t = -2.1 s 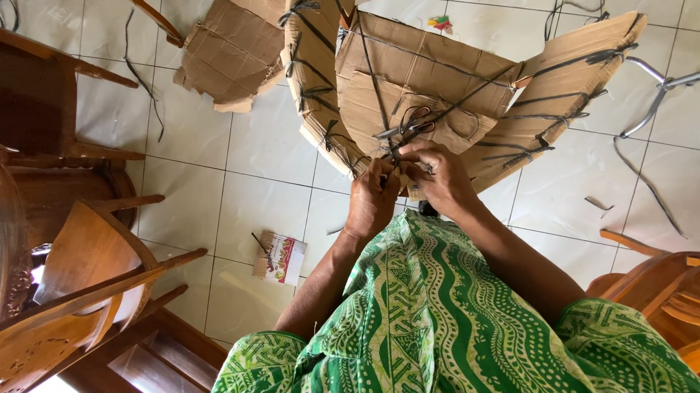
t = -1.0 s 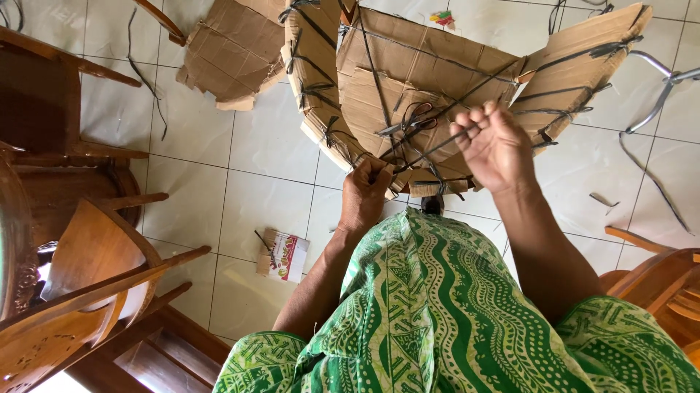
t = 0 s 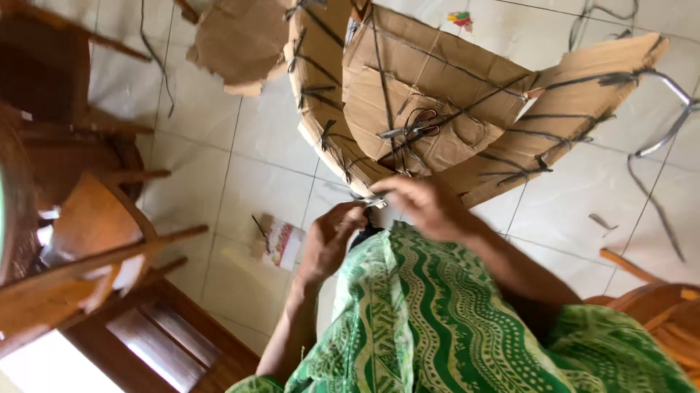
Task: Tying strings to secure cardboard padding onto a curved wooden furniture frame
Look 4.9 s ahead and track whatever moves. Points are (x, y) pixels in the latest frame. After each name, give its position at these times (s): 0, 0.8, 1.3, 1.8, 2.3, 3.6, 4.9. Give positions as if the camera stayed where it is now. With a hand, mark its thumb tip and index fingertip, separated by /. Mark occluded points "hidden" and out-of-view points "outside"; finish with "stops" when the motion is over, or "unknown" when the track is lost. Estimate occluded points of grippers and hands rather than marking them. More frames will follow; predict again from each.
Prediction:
dark plastic tying string: (372, 201) (185, 185) (161, 176) (189, 43) (390, 25) (349, 52) outside
left hand: (359, 210)/(364, 208) (75, 204)/(97, 216) (153, 178)/(154, 177) (173, 44)/(176, 61) (236, 6)/(233, 23) (314, 65)/(320, 65) outside
right hand: (399, 193)/(379, 181) (297, 149)/(304, 157) (188, 172)/(185, 128) (213, 33)/(215, 38) (396, 30)/(398, 36) (346, 49)/(345, 52) outside

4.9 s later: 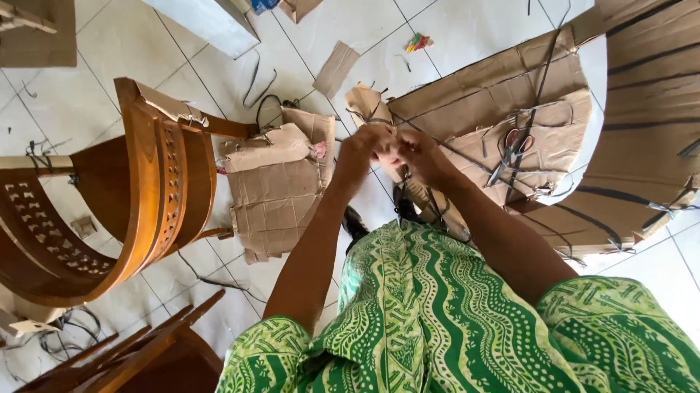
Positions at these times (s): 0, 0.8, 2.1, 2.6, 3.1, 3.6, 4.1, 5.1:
dark plastic tying string: (388, 142) (388, 152) (399, 139) (382, 146) (377, 148) (382, 153) (380, 154) (389, 149)
left hand: (384, 134)/(389, 133) (393, 151)/(397, 150) (383, 142)/(385, 145) (376, 138)/(377, 143) (370, 133)/(371, 144) (388, 166)/(376, 153) (372, 164)/(372, 168) (366, 164)/(365, 160)
right hand: (388, 150)/(390, 156) (385, 145)/(386, 146) (430, 122)/(437, 129) (386, 155)/(392, 136) (392, 157)/(378, 150) (384, 158)/(385, 162) (393, 140)/(392, 140) (411, 137)/(417, 143)

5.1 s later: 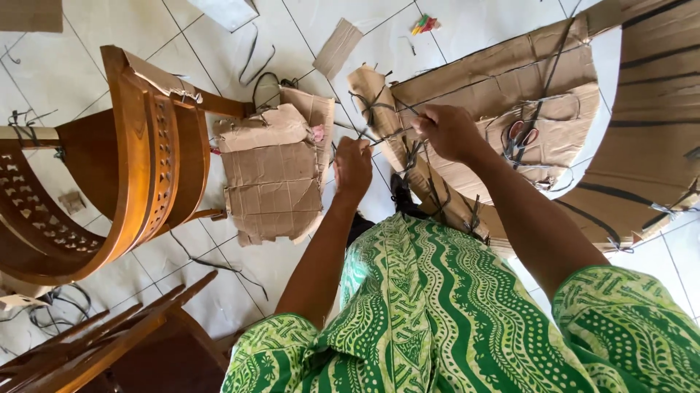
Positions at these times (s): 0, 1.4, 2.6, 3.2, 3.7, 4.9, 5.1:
left hand: (367, 150)/(366, 147) (394, 127)/(396, 125) (385, 120)/(383, 117) (385, 137)/(381, 112) (379, 137)/(381, 132) (395, 143)/(392, 133) (439, 144)/(431, 133)
right hand: (416, 125)/(422, 131) (402, 125)/(395, 112) (389, 131)/(391, 131) (390, 134)/(389, 132) (387, 134)/(388, 134) (459, 175)/(455, 170) (445, 204)/(441, 193)

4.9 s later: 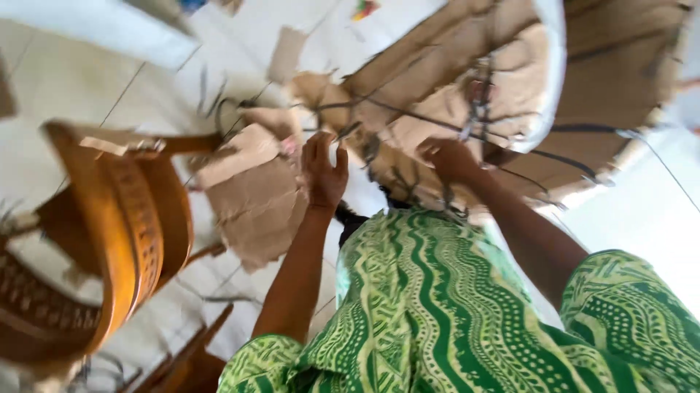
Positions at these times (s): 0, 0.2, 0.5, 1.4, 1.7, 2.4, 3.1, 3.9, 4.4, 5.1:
dark plastic tying string: (512, 57) (512, 57) (512, 57) (454, 84) (393, 108) (279, 300) (339, 273) (395, 267) (451, 288) (683, 232)
left hand: (344, 144)/(338, 136) (388, 133)/(378, 124) (394, 129)/(383, 132) (398, 113)/(393, 115) (374, 124)/(392, 119) (272, 318)/(290, 330) (211, 313)/(217, 322) (197, 268)/(206, 280) (258, 318)/(271, 317) (620, 179)/(613, 191)
right hand: (421, 155)/(416, 151) (414, 189)/(409, 178) (427, 168)/(421, 162) (444, 112)/(453, 94) (412, 164)/(400, 133) (324, 330)/(307, 300) (463, 234)/(470, 252) (594, 257)/(579, 276) (681, 278)/(652, 290) outside

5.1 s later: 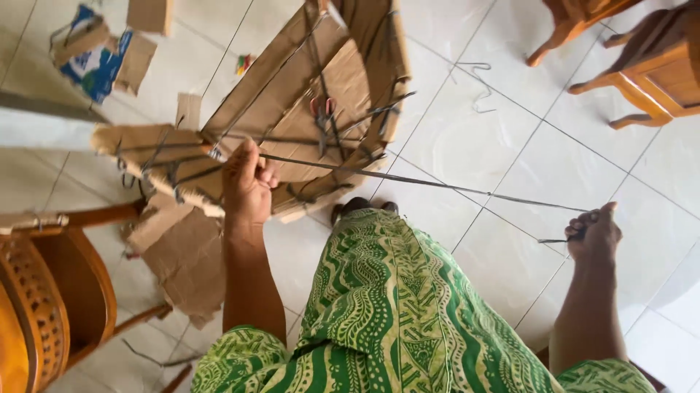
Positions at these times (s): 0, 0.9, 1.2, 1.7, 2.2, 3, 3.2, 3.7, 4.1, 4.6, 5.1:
dark plastic tying string: (421, 182) outside outside outside outside (327, 76) (342, 76) (375, 77) (417, 83) (384, 54) (386, 33)
left hand: (250, 148)/(255, 159) (468, 9)/(455, 25) outside outside outside (469, 45)/(471, 28) (439, 36)/(436, 26) (378, 83)/(370, 81) (478, 84)/(462, 84) (432, 47)/(430, 43) (416, 53)/(414, 52)
right hand: (616, 203)/(597, 217) (515, 6)/outside outside outside outside (327, 74)/(323, 69) (350, 83)/(349, 80) (343, 68)/(342, 65) (328, 65)/(328, 66) (339, 35)/(341, 34) (354, 18)/(355, 14)

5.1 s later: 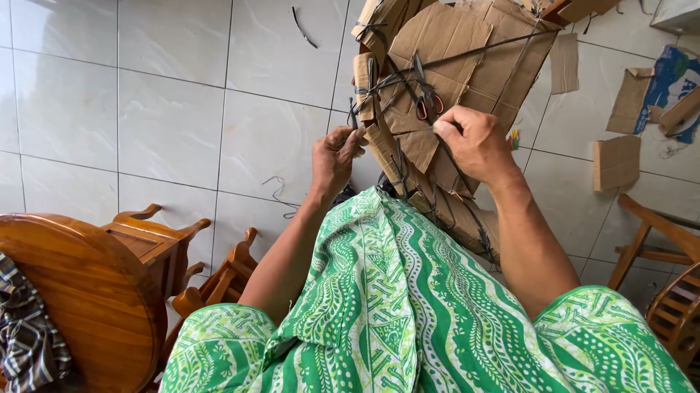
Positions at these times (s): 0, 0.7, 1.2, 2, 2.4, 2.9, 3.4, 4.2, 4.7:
dark plastic tying string: (399, 133) (383, 141) (396, 134) (367, 146) (376, 152) (378, 142) (404, 139) (381, 129) (376, 130)
left hand: (362, 130)/(363, 135) (376, 132)/(382, 149) (382, 132)/(381, 145) (371, 121)/(367, 141) (381, 156)/(374, 154) (364, 157)/(363, 161) (367, 149)/(370, 153) (384, 140)/(386, 134) (376, 128)/(377, 128)
right hand: (439, 126)/(437, 132) (392, 133)/(401, 142) (421, 132)/(416, 109) (379, 152)/(370, 151) (381, 152)/(377, 157) (404, 131)/(403, 135) (444, 137)/(442, 141) (384, 130)/(380, 131) (382, 136)/(381, 134)

